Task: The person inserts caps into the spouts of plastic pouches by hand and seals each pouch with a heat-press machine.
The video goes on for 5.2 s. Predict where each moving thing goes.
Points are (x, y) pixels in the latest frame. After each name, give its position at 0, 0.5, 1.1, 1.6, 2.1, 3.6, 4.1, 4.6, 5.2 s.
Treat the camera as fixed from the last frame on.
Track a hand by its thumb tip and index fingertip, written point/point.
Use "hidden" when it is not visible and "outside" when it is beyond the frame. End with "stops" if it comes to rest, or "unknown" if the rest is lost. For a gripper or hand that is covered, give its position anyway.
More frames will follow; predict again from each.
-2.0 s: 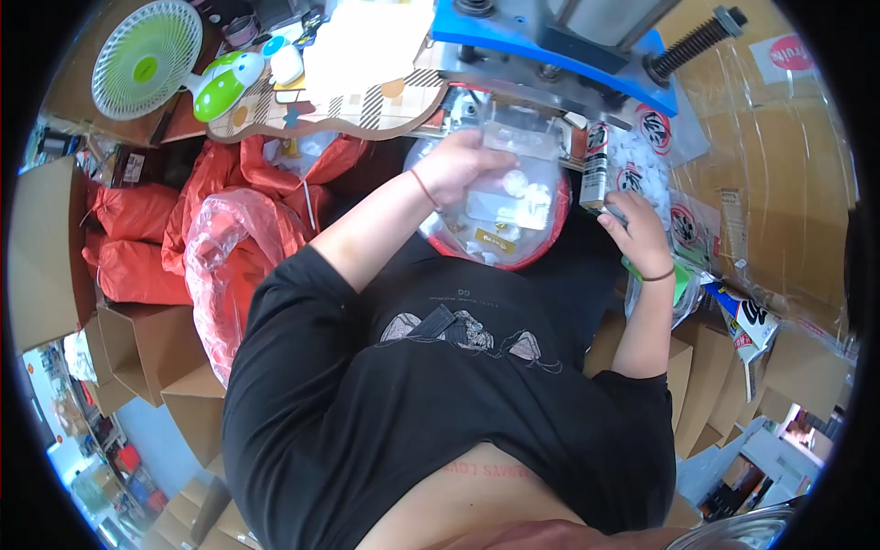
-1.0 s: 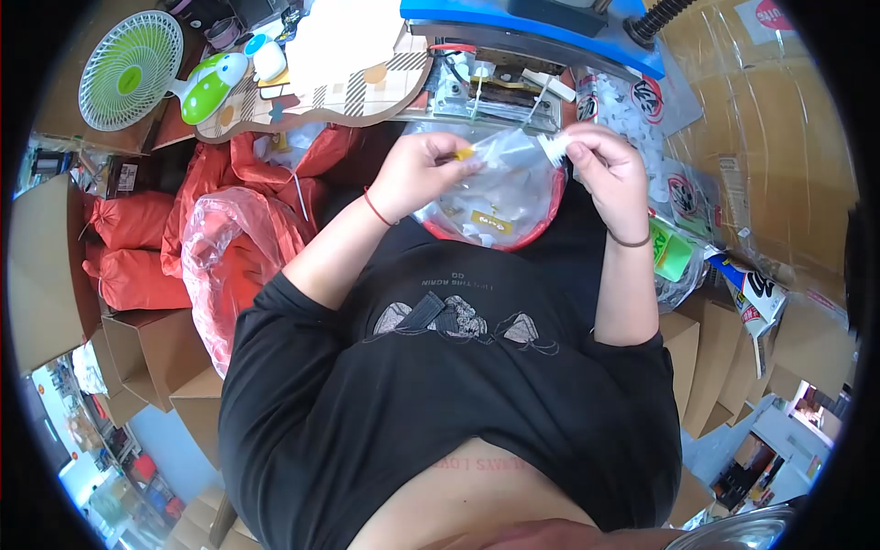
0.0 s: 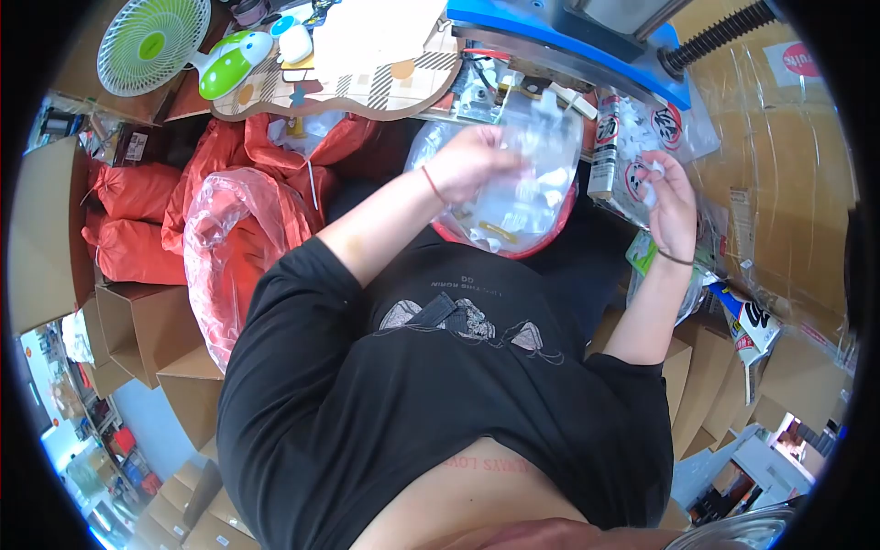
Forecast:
clear plastic pouch: hidden (376, 56) (532, 175) (526, 151) (523, 153) hidden hidden hidden hidden
clear plastic pouch: hidden hidden hidden hidden (400, 74) (524, 157) (524, 156) hidden hidden
clear plastic pouch: hidden hidden hidden hidden hidden hidden (395, 101) (536, 184) (525, 153)
white spout cap: (653, 170) (617, 152) (554, 126) (538, 87) hidden hidden hidden hidden hidden
white spout cap: hidden hidden hidden hidden hidden hidden (633, 163) (566, 134) hidden
left hand: (528, 161)/(535, 151) (414, 93)/(397, 54) (513, 179)/(508, 183) (527, 148)/(534, 139) (417, 116)/(415, 77) (526, 138)/(529, 135) (392, 112)/(402, 94) (513, 181)/(515, 192) (509, 119)/(499, 113)
right hand: (653, 168)/(651, 151) (640, 166)/(633, 170) (563, 131)/(562, 127) (620, 186)/(619, 164) (603, 189)/(611, 180) (623, 172)/(627, 152) (630, 167)/(632, 162) (574, 134)/(570, 129) (629, 178)/(629, 157)

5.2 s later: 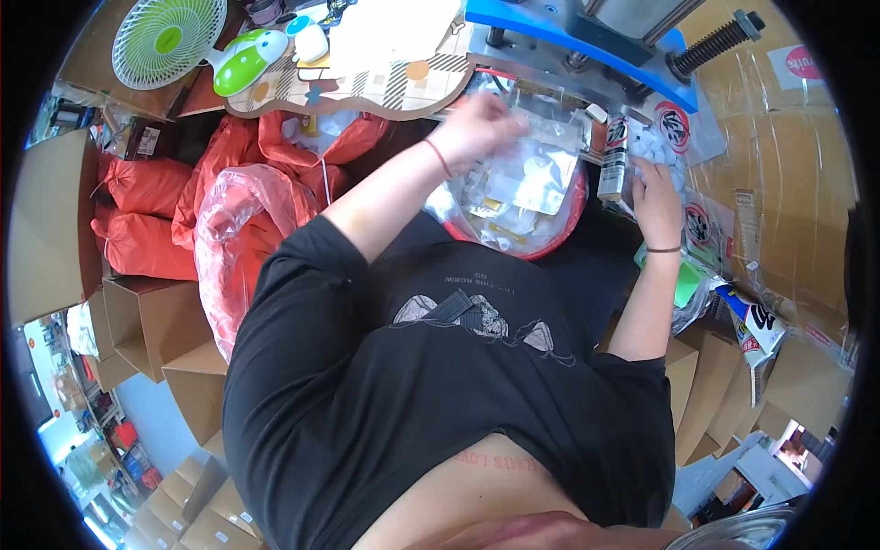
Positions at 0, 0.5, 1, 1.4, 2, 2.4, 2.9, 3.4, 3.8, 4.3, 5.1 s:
clear plastic pouch: hidden (437, 103) (544, 210) (536, 168) (509, 133) hidden hidden hidden hidden hidden hidden
clear plastic pouch: hidden hidden hidden hidden hidden hidden hidden hidden (393, 26) (469, 107) (540, 164)
white spout cap: hidden (614, 164) (585, 170) (554, 100) (526, 103) (465, 113) hidden hidden hidden hidden hidden
white spout cap: hidden hidden hidden hidden hidden hidden hidden hidden (644, 179) (630, 164) (556, 103)
left hand: (522, 121)/(512, 115) (424, 112)/(431, 104) (535, 192)/(537, 205) (536, 162)/(540, 155) (497, 444)/(548, 417) (501, 502)/(617, 482) (548, 508)/(561, 467) (534, 409)/(526, 381) (427, 67)/(402, 38) (445, 122)/(448, 119) (542, 171)/(548, 163)
right hand: (638, 181)/(639, 160) (616, 171)/(617, 157) (587, 157)/(586, 159) (641, 178)/(647, 163) (635, 174)/(640, 171) (633, 175)/(636, 173) (634, 175)/(638, 173) (635, 176)/(639, 173) (638, 177)/(641, 174) (631, 165)/(627, 157) (637, 170)/(644, 144)

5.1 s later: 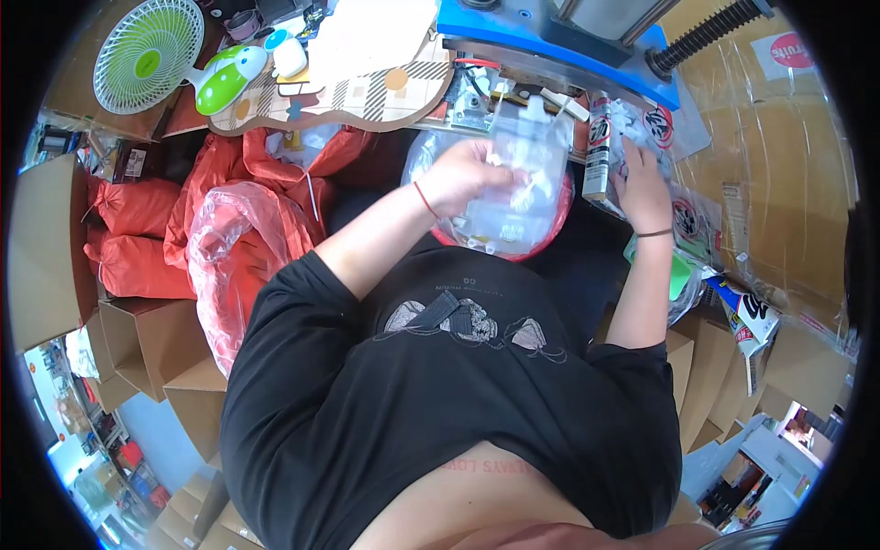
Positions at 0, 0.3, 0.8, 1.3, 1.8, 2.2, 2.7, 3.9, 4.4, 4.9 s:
clear plastic pouch: hidden hidden (452, 125) (528, 222) (516, 160) (516, 160) hidden hidden hidden hidden
clear plastic pouch: hidden hidden hidden hidden hidden (382, 81) (525, 178) (518, 163) hidden hidden
clear plastic pouch: hidden hidden hidden hidden hidden hidden hidden (398, 96) (529, 167) (541, 224)
white spout cap: hidden hidden (589, 178) (561, 171) hidden hidden hidden hidden hidden hidden
white spout cap: hidden hidden hidden hidden hidden (634, 161) (548, 134) hidden hidden hidden
white spout cap: hidden hidden hidden hidden hidden hidden hidden (632, 188) (555, 129) (579, 179)
left hand: (524, 176)/(530, 168) (439, 72)/(412, 63) (422, 137)/(425, 136) (516, 200)/(519, 210) (513, 139)/(511, 137) (405, 124)/(399, 83) (505, 185)/(497, 184) (404, 130)/(408, 98) (502, 180)/(499, 181) (531, 218)/(541, 219)
right hand: (621, 168)/(627, 142) (617, 170)/(628, 158) (585, 172)/(593, 168) (569, 158)/(566, 159) (616, 168)/(621, 143) (641, 172)/(642, 153) (560, 138)/(559, 130) (628, 198)/(626, 187) (559, 139)/(560, 126) (594, 175)/(579, 169)

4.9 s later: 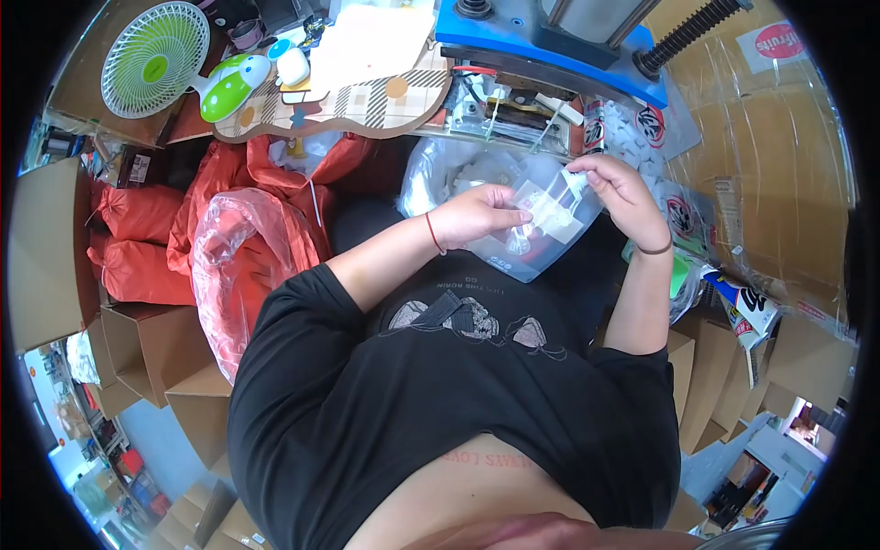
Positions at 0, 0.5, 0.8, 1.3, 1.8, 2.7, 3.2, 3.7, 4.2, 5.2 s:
clear plastic pouch: (538, 223) (535, 226) (536, 227) (517, 164) (514, 162) hidden hidden hidden hidden hidden
clear plastic pouch: hidden hidden hidden hidden (393, 114) (523, 177) (515, 164) (515, 164) hidden hidden
clear plastic pouch: hidden hidden hidden hidden hidden hidden (371, 55) (505, 164) (529, 221) (521, 160)
white spout cap: (573, 179) (566, 179) (568, 179) (525, 102) hidden hidden hidden hidden hidden hidden
white spout cap: hidden hidden hidden hidden (604, 172) (532, 116) (533, 118) (534, 119) hidden hidden
white spout cap: hidden hidden hidden hidden hidden hidden hidden (564, 166) (559, 159) (525, 108)
left hand: (528, 218)/(539, 220) (529, 229)/(541, 224) (527, 234)/(538, 229) (505, 137)/(503, 136) (395, 135)/(399, 119) (516, 183)/(522, 172) (403, 90)/(380, 58) (480, 176)/(471, 174) (532, 213)/(541, 212) (458, 160)/(456, 161)
right hand: (588, 174)/(574, 169) (575, 171)/(567, 166) (577, 168)/(571, 166) (611, 169)/(613, 169) (604, 170)/(602, 167) (620, 180)/(632, 166) (607, 175)/(608, 154) (567, 173)/(565, 158) (609, 161)/(610, 138) (550, 175)/(552, 163)

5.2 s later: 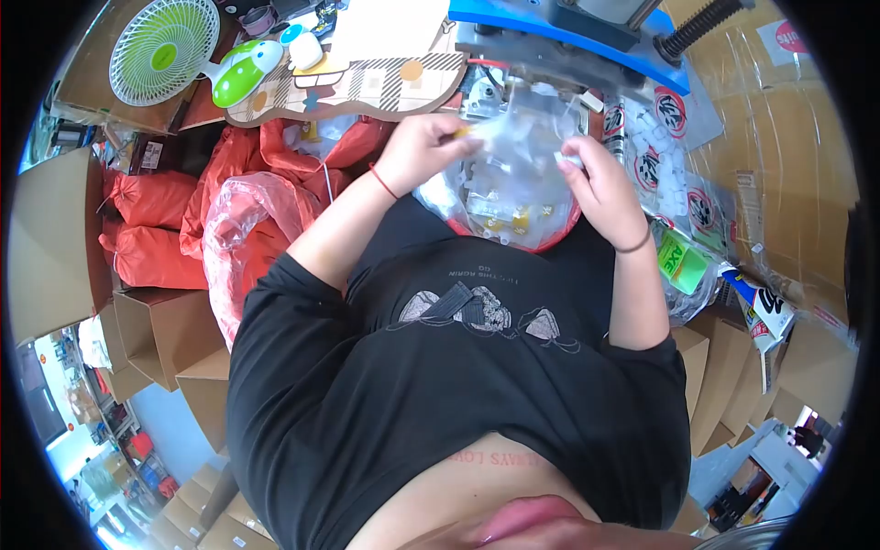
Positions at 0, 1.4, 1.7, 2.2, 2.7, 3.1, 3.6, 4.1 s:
clear plastic pouch: (502, 142) (534, 151) (534, 151) hidden hidden hidden hidden hidden
clear plastic pouch: hidden hidden hidden (380, 87) (551, 167) (558, 217) (539, 151) (536, 150)
white spout cap: (567, 161) hidden (546, 93) hidden hidden hidden hidden hidden
white spout cap: hidden hidden hidden (658, 152) (611, 151) (586, 172) hidden hidden
left hand: (475, 143)/(472, 144) (430, 35)/(414, 11) (419, 49)/(386, 22) (399, 114)/(413, 98) (533, 180)/(521, 178) (558, 207)/(562, 214) (537, 138)/(543, 131) (418, 115)/(424, 94)
right hand: (569, 160)/(571, 148) (655, 197)/(657, 183) (644, 159)/(642, 145) (654, 148)/(660, 142) (607, 145)/(607, 144) (587, 158)/(590, 157) (625, 206)/(634, 188) (648, 168)/(646, 160)

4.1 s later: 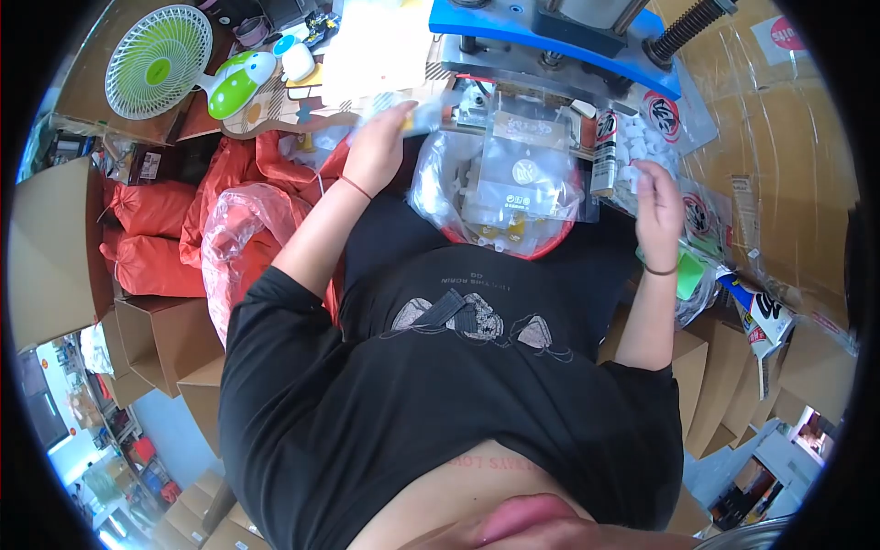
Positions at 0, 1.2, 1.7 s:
clear plastic pouch: (410, 115) (522, 158) (522, 158)
white spout cap: hidden (612, 170) (551, 182)
left hand: (408, 127)/(414, 105) (466, 91)/(443, 76) (436, 128)/(437, 129)
right hand: (640, 175)/(638, 166) (612, 176)/(610, 157) (558, 177)/(558, 171)

